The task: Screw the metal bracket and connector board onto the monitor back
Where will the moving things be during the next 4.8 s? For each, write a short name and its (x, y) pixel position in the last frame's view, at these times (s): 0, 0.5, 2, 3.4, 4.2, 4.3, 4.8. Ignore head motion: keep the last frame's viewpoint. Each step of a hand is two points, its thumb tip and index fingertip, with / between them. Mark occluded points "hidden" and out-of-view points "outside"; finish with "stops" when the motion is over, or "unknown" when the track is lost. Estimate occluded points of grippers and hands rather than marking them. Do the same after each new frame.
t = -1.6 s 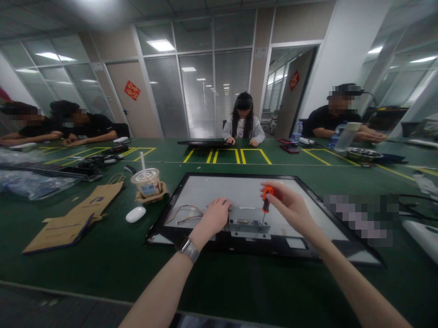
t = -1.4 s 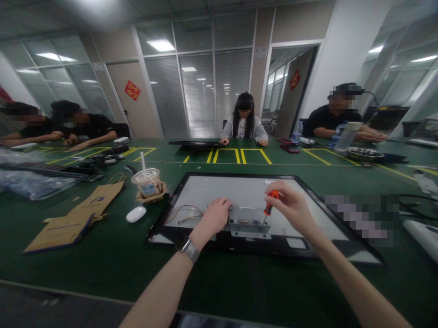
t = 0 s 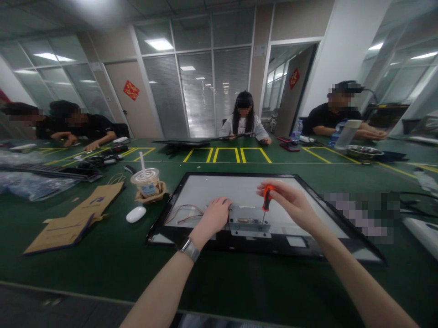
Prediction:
right hand: (269, 192)/(262, 186) (271, 191)/(265, 188) (266, 196)/(265, 195) (271, 192)/(265, 194) (274, 189)/(265, 191) (272, 190)/(266, 193) (273, 192)/(268, 195)

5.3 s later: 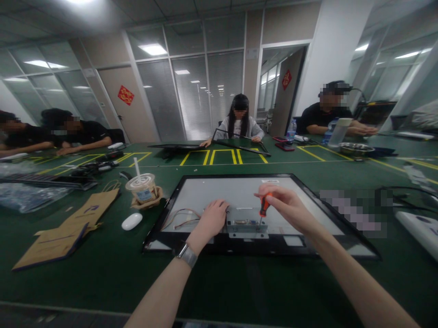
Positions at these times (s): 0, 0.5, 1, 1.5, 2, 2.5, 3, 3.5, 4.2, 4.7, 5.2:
right hand: (266, 196)/(260, 197) (266, 196)/(257, 193) (262, 195)/(260, 189) (264, 193)/(257, 187) (264, 192)/(257, 187) (266, 191)/(256, 187) (265, 191)/(255, 183) (265, 193)/(256, 186) (261, 200)/(259, 199) (267, 194)/(262, 196) (266, 193)/(259, 192)

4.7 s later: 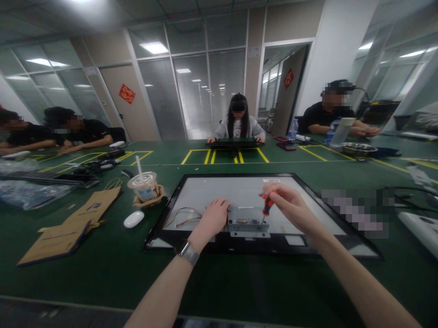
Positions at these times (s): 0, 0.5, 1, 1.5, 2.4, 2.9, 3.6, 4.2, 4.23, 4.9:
right hand: (270, 194)/(264, 195) (268, 193)/(261, 191) (270, 191)/(264, 193) (269, 191)/(261, 190) (270, 193)/(266, 199) (268, 194)/(264, 199) (267, 195)/(259, 196) (263, 199)/(260, 197) (263, 200)/(261, 197) (265, 194)/(262, 194)

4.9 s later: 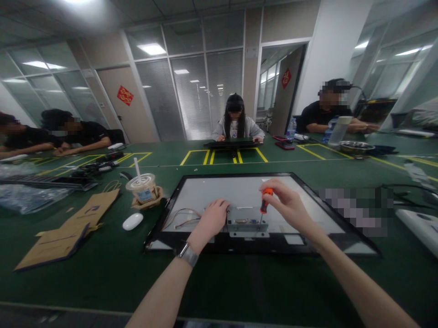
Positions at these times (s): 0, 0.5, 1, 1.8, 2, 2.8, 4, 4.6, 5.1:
right hand: (264, 194)/(261, 193) (265, 193)/(264, 196) (268, 190)/(263, 195) (268, 189)/(259, 189) (265, 192)/(261, 193) (252, 188)/(252, 190) (260, 193)/(253, 190) (264, 189)/(257, 188) (264, 191)/(257, 192)

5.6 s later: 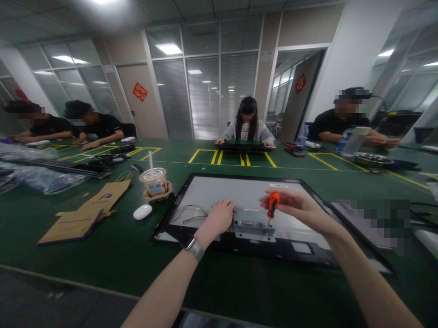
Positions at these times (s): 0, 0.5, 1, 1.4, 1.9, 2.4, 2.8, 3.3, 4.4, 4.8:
right hand: (276, 205)/(265, 192) (269, 203)/(265, 193) (272, 200)/(268, 192) (277, 195)/(267, 189) (275, 194)/(265, 189) (278, 192)/(266, 189) (272, 195)/(266, 193) (274, 193)/(268, 191) (270, 198)/(266, 192) (275, 194)/(267, 192)

